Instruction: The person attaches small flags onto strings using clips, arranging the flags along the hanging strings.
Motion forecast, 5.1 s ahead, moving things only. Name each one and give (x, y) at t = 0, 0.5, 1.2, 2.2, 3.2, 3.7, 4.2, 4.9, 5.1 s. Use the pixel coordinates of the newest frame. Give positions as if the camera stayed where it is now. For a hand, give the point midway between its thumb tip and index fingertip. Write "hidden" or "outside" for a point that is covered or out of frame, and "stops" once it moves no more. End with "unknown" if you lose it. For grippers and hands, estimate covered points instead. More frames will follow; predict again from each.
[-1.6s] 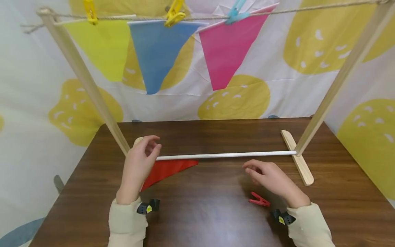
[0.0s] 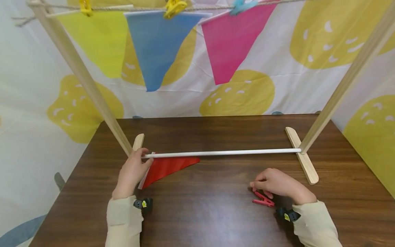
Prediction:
red triangular flag: (165, 167) (166, 166) (168, 167) (169, 175) (173, 185) (172, 187) (162, 194) (175, 188) (176, 189)
red clothespin: (264, 200) (261, 202) (257, 199) (254, 193) (256, 191) (254, 183) (253, 174) (254, 164) (255, 164)
left hand: (155, 154) (157, 160) (157, 165) (155, 166) (161, 167) (159, 167) (158, 166) (166, 163) (168, 162)
right hand: (252, 186) (253, 188) (254, 185) (253, 182) (253, 180) (253, 173) (253, 165) (254, 161) (256, 159)

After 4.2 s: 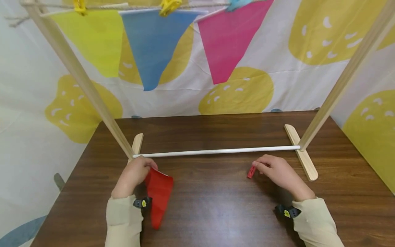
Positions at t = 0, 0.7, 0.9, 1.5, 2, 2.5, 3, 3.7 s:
red triangular flag: (159, 193) (171, 187) (172, 187) (179, 183) (186, 176) (199, 168) (210, 156) hidden
red clothespin: (252, 172) (253, 162) (254, 162) (258, 158) (260, 153) (262, 142) (265, 132) hidden
left hand: (158, 165) (165, 162) (168, 161) (173, 158) (179, 153) (188, 146) (199, 137) unknown
right hand: (252, 163) (254, 159) (255, 157) (259, 159) (263, 152) (266, 143) (269, 133) unknown

